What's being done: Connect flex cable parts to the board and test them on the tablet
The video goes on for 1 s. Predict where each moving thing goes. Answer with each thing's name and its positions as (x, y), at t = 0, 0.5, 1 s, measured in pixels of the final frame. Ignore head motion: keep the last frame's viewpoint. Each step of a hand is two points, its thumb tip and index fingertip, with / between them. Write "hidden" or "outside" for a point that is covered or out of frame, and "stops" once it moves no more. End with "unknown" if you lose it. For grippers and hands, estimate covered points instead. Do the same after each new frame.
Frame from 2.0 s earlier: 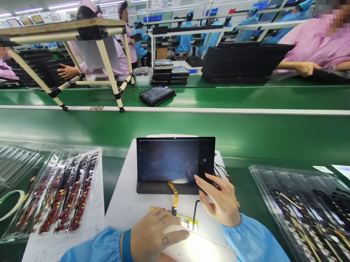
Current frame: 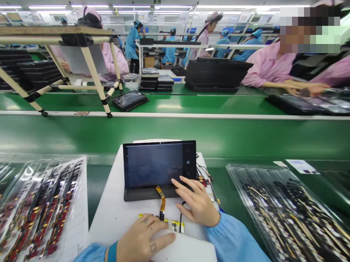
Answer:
left hand: outside/(175, 236) (168, 255)/(174, 236) outside/(175, 236)
right hand: (179, 201)/(176, 193) (185, 199)/(178, 185) (185, 197)/(182, 181)

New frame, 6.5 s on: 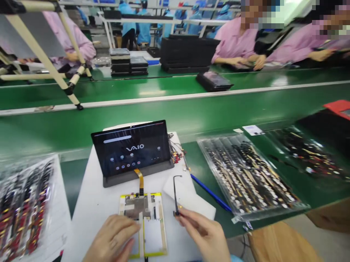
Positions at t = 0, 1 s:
black flex cable: (175, 195) (158, 195)
left hand: (127, 237)/(140, 231) (147, 220)/(158, 216)
right hand: (180, 217)/(176, 208) (166, 216)/(159, 213)

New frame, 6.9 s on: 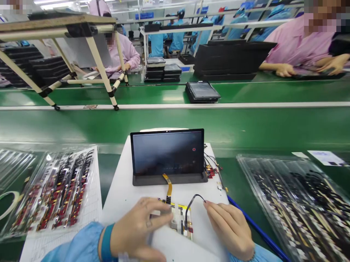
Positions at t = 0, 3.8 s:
white foam block: (180, 247) (169, 234)
left hand: (166, 255)/(174, 217) (133, 156)/(137, 148)
right hand: (212, 207)/(208, 202) (221, 218)/(208, 211)

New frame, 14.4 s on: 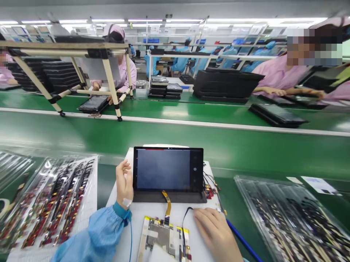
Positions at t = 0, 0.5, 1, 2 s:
white foam block: (162, 255) (170, 248) (182, 256) (190, 250)
left hand: (129, 170)/(127, 160) (170, 258)/(181, 250) outside/(183, 255) (172, 260)/(181, 246)
right hand: (199, 218)/(193, 213) (195, 190)/(196, 176) (196, 188)/(201, 174) (191, 194)/(189, 182)

